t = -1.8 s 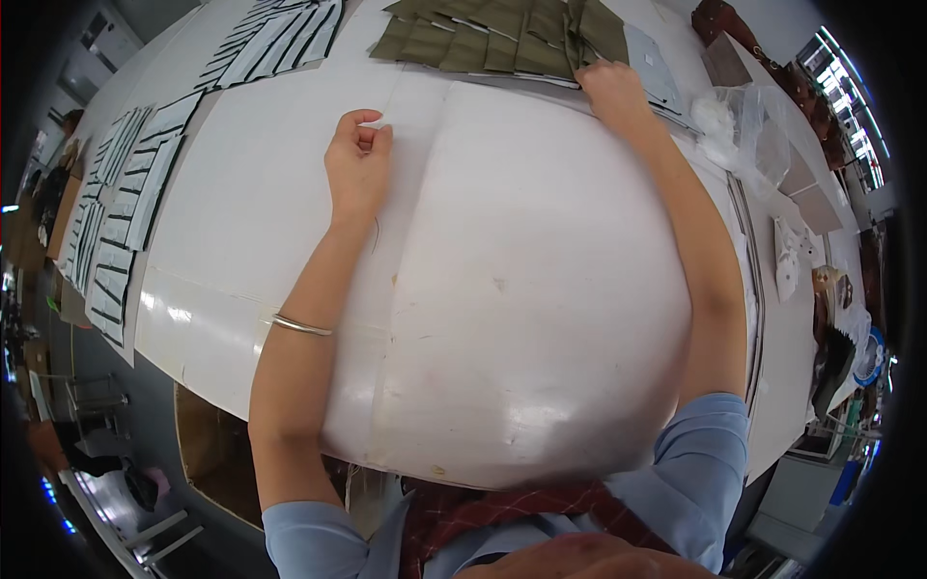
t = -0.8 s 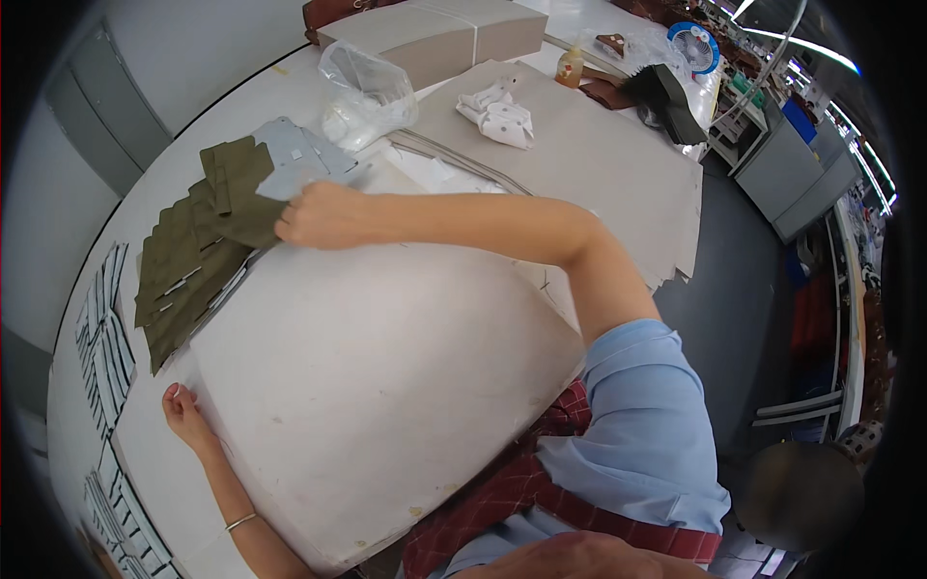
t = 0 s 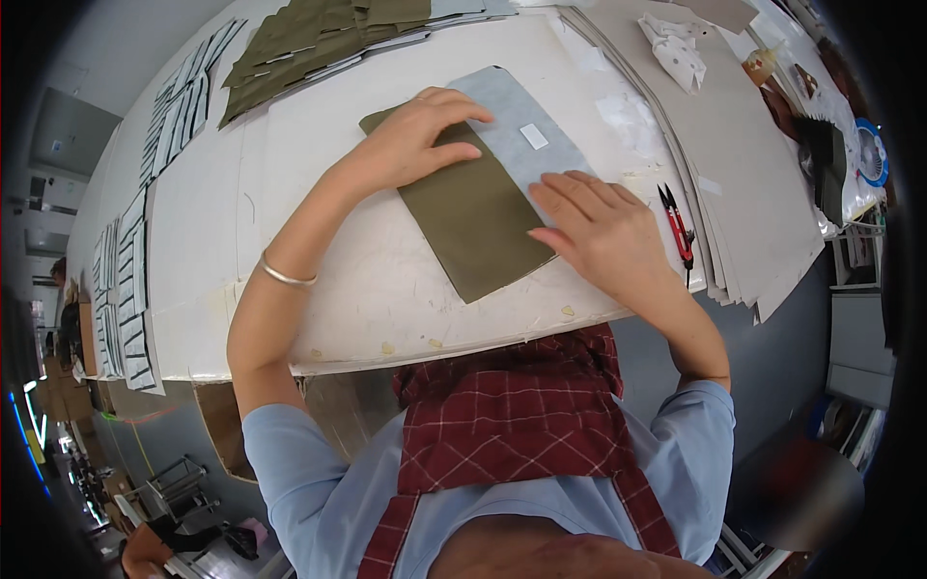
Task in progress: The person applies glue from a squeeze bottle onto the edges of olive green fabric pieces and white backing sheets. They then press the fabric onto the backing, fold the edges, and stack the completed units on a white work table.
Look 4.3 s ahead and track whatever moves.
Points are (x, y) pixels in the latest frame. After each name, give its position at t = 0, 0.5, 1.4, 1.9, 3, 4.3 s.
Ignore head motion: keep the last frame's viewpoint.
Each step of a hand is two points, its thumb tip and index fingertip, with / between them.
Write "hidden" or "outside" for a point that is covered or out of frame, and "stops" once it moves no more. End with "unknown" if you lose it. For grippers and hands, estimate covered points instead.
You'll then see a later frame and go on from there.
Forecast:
olive fabric piece with grey-white backing: (485, 181) (479, 189) (460, 205) (460, 205) (460, 205) (474, 203)
amber glue squeeze bottle: (759, 67) (759, 67) (759, 67) (759, 67) (806, 29) (589, 71)
left hand: (472, 150)/(485, 123) (419, 201)/(405, 198) (351, 223)/(350, 214) (336, 163)/(341, 138) (290, 142)/(277, 110) (397, 184)/(406, 166)
right hand: (539, 238)/(546, 197) (562, 258)/(566, 213) (633, 144)/(626, 118) (732, 63)/(726, 53) unknown

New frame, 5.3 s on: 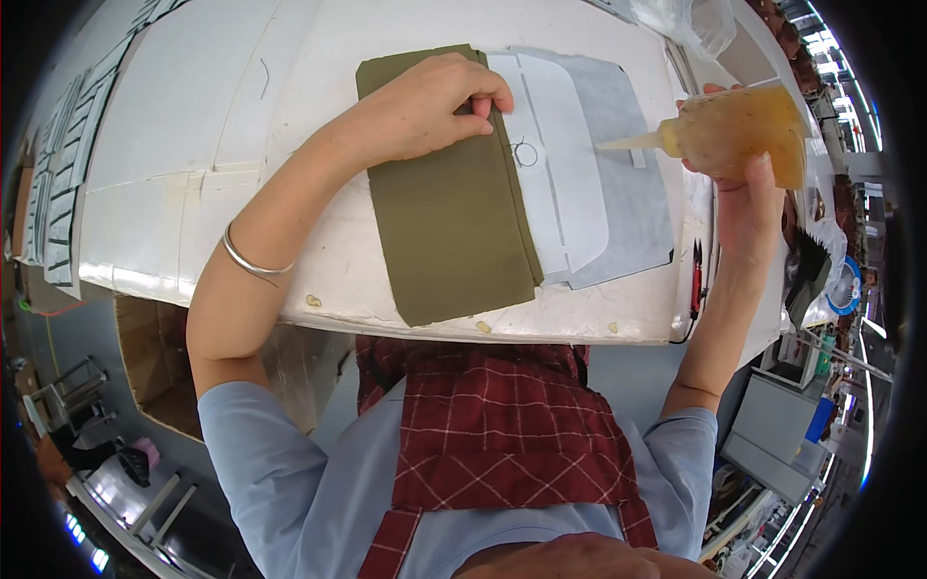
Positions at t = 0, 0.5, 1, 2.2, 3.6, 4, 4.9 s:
olive fabric piece with grey-white backing: (529, 177) (529, 185) (529, 185) (529, 185) (559, 143) (686, 77) (537, 139)
amber glue squeeze bottle: (731, 135) (782, 152) (825, 191) (839, 206) (824, 277) (829, 285) (773, 181)
white dotted rag: (737, 128) (737, 128) (737, 128) (749, 150) (759, 158) stops
left hand: (482, 125)/(495, 111) (495, 118)/(495, 109) (666, 103)/(671, 95) (750, 119)/(748, 134) (564, 14)/(546, 20) outside (470, 191)/(481, 148)
right hand: (756, 146)/(734, 88) (806, 159)/(777, 125) (826, 187)/(814, 171) (817, 196)/(810, 174) (827, 296)/(819, 251) (829, 301)/(824, 256) (708, 159)/(691, 111)

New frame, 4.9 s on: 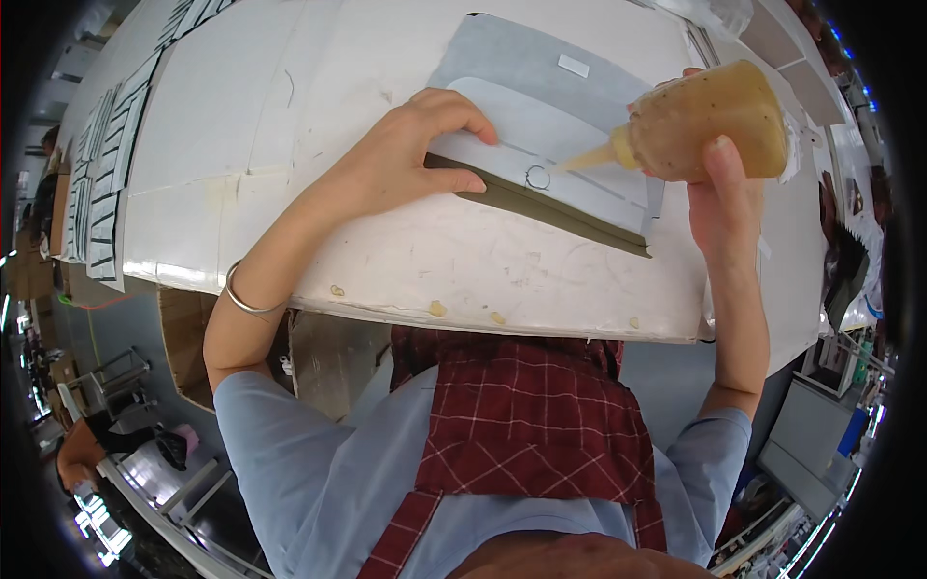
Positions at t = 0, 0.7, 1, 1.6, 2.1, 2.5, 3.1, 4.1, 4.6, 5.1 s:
olive fabric piece with grey-white backing: (550, 130) (547, 133) (547, 132) (547, 133) (546, 134) (545, 133) (544, 134) (571, 85) hidden outside
amber glue squeeze bottle: (702, 126) (666, 123) (679, 127) (670, 122) (677, 140) (677, 143) (788, 204) (813, 215) stops
left hand: (476, 185)/(485, 142) (480, 194)/(491, 152) (479, 194)/(490, 152) (480, 196)/(488, 153) (481, 196)/(488, 153) (477, 197)/(487, 153) (453, 189)/(473, 138) (457, 82)/(469, 70) outside outside
right hand: (713, 136)/(698, 87) (670, 128)/(660, 96) (678, 134)/(671, 97) (649, 148)/(653, 99) (648, 192)/(645, 99) (655, 207)/(649, 85) (805, 205)/(799, 183) (644, 156)/(650, 115) unknown

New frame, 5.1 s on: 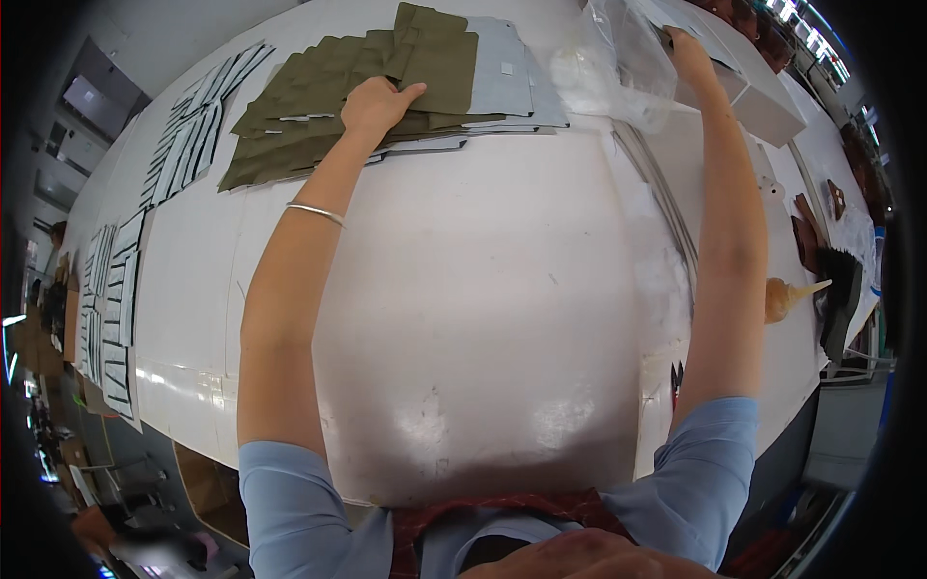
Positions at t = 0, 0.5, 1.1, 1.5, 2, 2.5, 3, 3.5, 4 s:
olive fabric piece with grey-white backing: (681, 35) (696, 48) stops
olive fabric piece with grey-white backing: (471, 68) (464, 64) (506, 388) (515, 385) (496, 362) (471, 373) (459, 376) (483, 381) (450, 368)
amber glue squeeze bottle: (778, 300) (778, 300) (778, 300) (778, 300) (766, 290) (824, 251) (813, 229) (817, 235) (817, 235)
white dotted rag: (769, 185) (769, 185) (769, 185) (769, 185) (769, 185) (769, 185) (769, 185) (769, 185) (741, 189)
left hand: (413, 94)/(387, 98) (409, 97)/(393, 104) (442, 408)/(437, 390) (484, 392)/(495, 352) (399, 400)/(394, 396) (386, 435)/(385, 416) (425, 452)/(432, 415) (441, 441)/(464, 407) (416, 420)/(438, 402)
right hand: (673, 41)/(666, 20) (688, 236)/(685, 215) (647, 408)/(654, 383) (742, 418)/(759, 401) (729, 298)/(768, 261) (806, 242)/(817, 244) (798, 223)/(811, 234) (732, 219)/(758, 187) (727, 212)/(751, 174)

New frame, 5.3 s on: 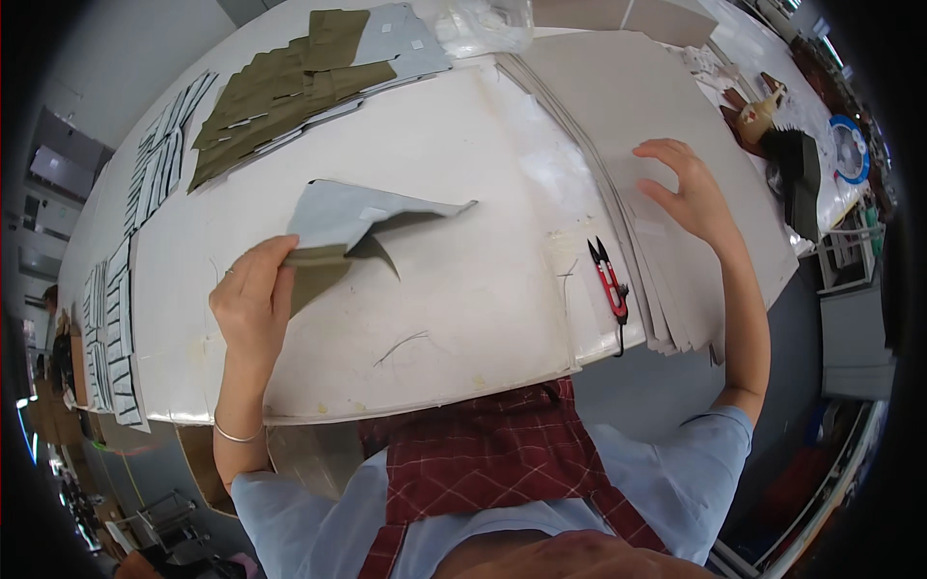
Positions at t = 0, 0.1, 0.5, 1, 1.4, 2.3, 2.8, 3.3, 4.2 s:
olive fabric piece with grey-white backing: (355, 232) (370, 197) (385, 224) (363, 240) (386, 263) stops
amber glue squeeze bottle: (755, 120) (755, 120) (755, 120) (755, 120) (755, 120) (752, 97) (583, 126) (435, 206) (427, 219)
left hand: (278, 259)/(288, 239) (278, 228)/(285, 208) (359, 284)/(372, 266) (341, 300)/(349, 277) (396, 352)/(384, 318) (339, 315)/(333, 285) (336, 312)/(333, 273) (341, 309)/(334, 270) (345, 310)/(336, 272)
right hand: (646, 182)/(643, 152) (645, 177)/(642, 149) (691, 168)/(695, 149) (624, 198)/(631, 168) (670, 154)/(667, 132) (752, 101)/(760, 93) (624, 126)/(590, 102) (434, 222)/(433, 191) (421, 242)/(426, 202)

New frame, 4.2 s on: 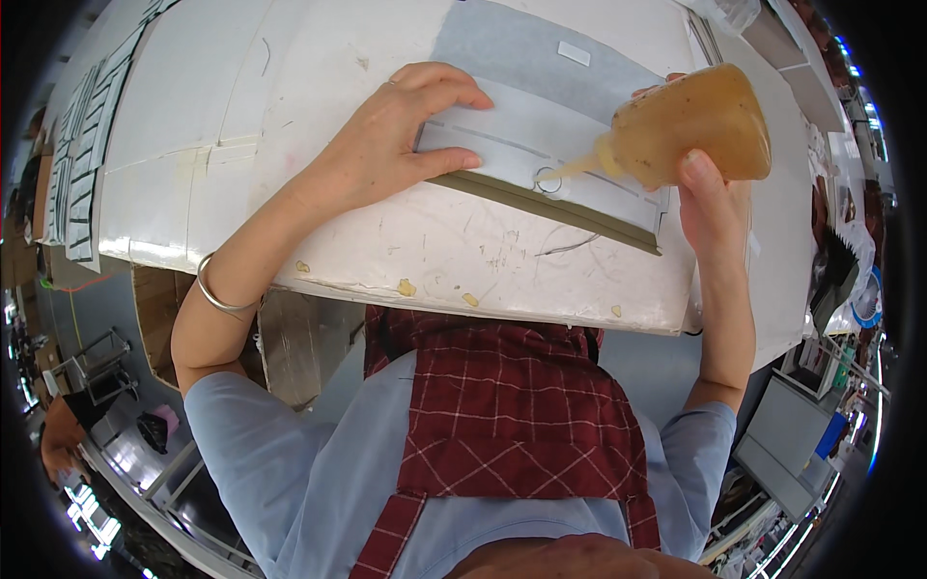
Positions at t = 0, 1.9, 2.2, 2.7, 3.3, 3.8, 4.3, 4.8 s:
olive fabric piece with grey-white backing: (550, 127) (556, 121) (548, 120) (514, 116) (446, 92) (420, 91) (440, 89) (477, 80)
amber glue squeeze bottle: (688, 130) hidden (785, 85) (829, 98) (830, 245) (819, 243) (837, 248) (837, 248)
large grey cardboard sheet: (779, 232) (779, 232) (779, 232) (779, 232) (779, 232) (779, 232) (779, 232) (788, 203)
left hand: (468, 161)/(482, 108) (449, 166)/(470, 108) (437, 153)/(416, 63) (387, 134)/(364, 90) (329, 89)/(317, 84) (307, 71)/(295, 68) (328, 70)/(315, 64) (351, 63)/(339, 52)

